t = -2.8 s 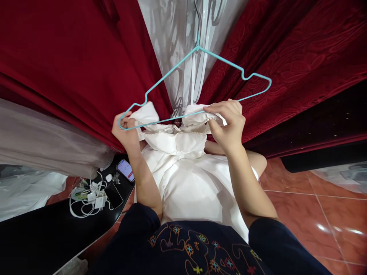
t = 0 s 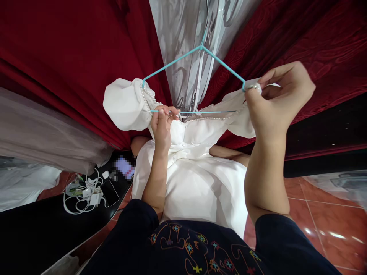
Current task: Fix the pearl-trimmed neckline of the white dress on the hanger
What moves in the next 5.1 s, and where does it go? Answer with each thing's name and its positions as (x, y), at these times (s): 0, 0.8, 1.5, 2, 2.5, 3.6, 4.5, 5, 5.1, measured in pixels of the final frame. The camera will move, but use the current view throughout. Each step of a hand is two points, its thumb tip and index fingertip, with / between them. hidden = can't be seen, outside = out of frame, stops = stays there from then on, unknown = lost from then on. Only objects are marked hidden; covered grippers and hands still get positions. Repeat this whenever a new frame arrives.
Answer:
left hand: (162, 107)/(167, 116) (181, 116)/(188, 124) (127, 101)/(131, 89) (126, 94)/(132, 89) (128, 93)/(130, 87) (184, 121)/(178, 119) (179, 119)/(174, 119) (183, 120)/(178, 117) (182, 119)/(177, 117)
right hand: (246, 85)/(258, 85) (203, 115)/(201, 117) (203, 114)/(203, 118) (201, 113)/(203, 120) (204, 111)/(205, 119) (202, 114)/(200, 115) (266, 79)/(261, 75) (223, 126)/(217, 124) (216, 126)/(217, 118)

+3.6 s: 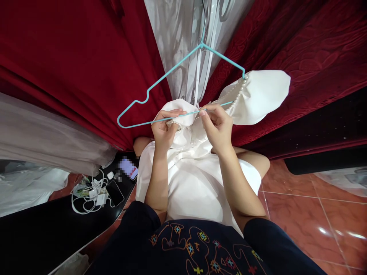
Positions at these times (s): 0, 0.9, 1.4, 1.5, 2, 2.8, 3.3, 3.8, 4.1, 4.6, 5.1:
left hand: (183, 120)/(177, 118) (178, 118)/(174, 119) (182, 119)/(177, 117) (181, 118)/(176, 117) (159, 118)/(153, 113) (124, 96)/(122, 85) (136, 97)/(138, 91) (172, 107)/(176, 117) (170, 105)/(177, 109) (158, 109)/(167, 113) (155, 108)/(163, 113)
right hand: (201, 112)/(200, 114) (267, 73)/(261, 69) (224, 124)/(218, 122) (216, 124)/(217, 115) (218, 116)/(215, 110) (211, 114)/(209, 111) (208, 114)/(206, 111) (211, 113)/(209, 110) (210, 114)/(208, 110) (252, 99)/(261, 108) (270, 85)/(280, 90)

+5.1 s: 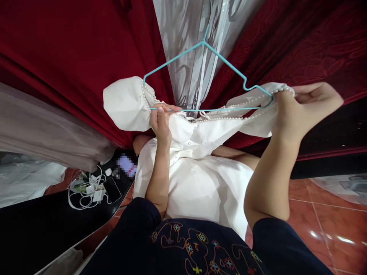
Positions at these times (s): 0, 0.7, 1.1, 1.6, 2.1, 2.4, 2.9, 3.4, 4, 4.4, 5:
left hand: (159, 106)/(167, 112) (162, 106)/(169, 112) (157, 105)/(168, 114) (147, 101)/(141, 85) (125, 104)/(127, 103) (165, 114)/(167, 109) (175, 120)/(177, 118) (171, 113)/(173, 113) (169, 114)/(173, 114) (174, 113)/(176, 112) (174, 117)/(175, 113)
right hand: (275, 89)/(284, 95) (213, 107)/(214, 104) (209, 114)/(205, 118) (209, 112)/(208, 120) (207, 112)/(205, 118) (207, 111)/(206, 117) (209, 113)/(207, 117) (226, 102)/(247, 87) (279, 84)/(276, 86) (216, 126)/(209, 121) (217, 120)/(212, 113)

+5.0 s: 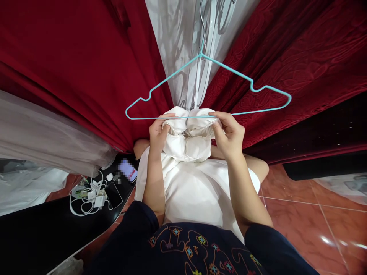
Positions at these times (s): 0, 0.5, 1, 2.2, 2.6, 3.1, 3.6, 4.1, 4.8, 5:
left hand: (172, 121)/(173, 117) (124, 109)/(120, 107) (138, 96)/(138, 95) (165, 110)/(169, 115) (163, 111)/(167, 116) (160, 111)/(166, 117) (160, 110)/(164, 116) (164, 111)/(170, 116) (157, 109)/(150, 98) (140, 104)/(140, 98)
right hand: (213, 123)/(208, 116) (215, 121)/(210, 115) (215, 121)/(210, 114) (230, 123)/(248, 114) (297, 86)/(301, 90) (260, 96)/(268, 98) (225, 101)/(236, 100) (199, 116)/(200, 120) (205, 116)/(205, 121) (208, 114)/(208, 120)

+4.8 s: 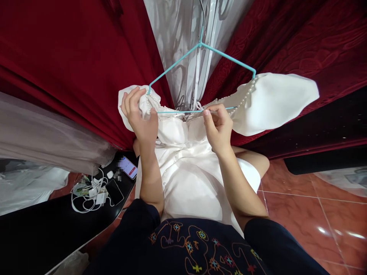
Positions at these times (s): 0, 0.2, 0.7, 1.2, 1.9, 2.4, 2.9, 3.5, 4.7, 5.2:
left hand: (154, 105)/(147, 93) (136, 100)/(136, 94) (152, 118)/(152, 115) (171, 117)/(173, 117) (172, 119)/(173, 117) (168, 117)/(170, 115) (167, 116)/(169, 116) (126, 118)/(122, 113) (161, 108)/(163, 114) (155, 107)/(159, 116)
right hand: (205, 112)/(205, 117) (207, 109)/(208, 115) (200, 109)/(203, 116) (201, 108)/(203, 113) (255, 76)/(253, 74) (257, 110)/(251, 111) (218, 112)/(213, 115) (219, 108)/(221, 117) (215, 115)/(212, 112) (291, 92)/(292, 98)

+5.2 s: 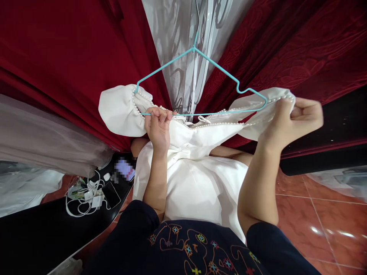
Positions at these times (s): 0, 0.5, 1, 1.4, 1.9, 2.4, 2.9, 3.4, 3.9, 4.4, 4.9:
left hand: (154, 110)/(158, 118) (153, 109)/(157, 118) (158, 110)/(165, 112) (156, 112)/(154, 109) (124, 95)/(131, 90) (151, 120)/(151, 117) (171, 123)/(168, 118) (165, 117)/(161, 115) (162, 116)/(157, 117) (164, 117)/(159, 117) (168, 116)/(162, 117)
right hand: (283, 98)/(284, 104) (228, 86)/(238, 93) (195, 119)/(194, 116) (199, 116)/(198, 116) (199, 116)/(200, 118) (194, 114)/(195, 118) (196, 115)/(197, 118) (208, 112)/(218, 103) (234, 91)/(234, 87) (263, 103)/(259, 111) (208, 118)/(208, 118)

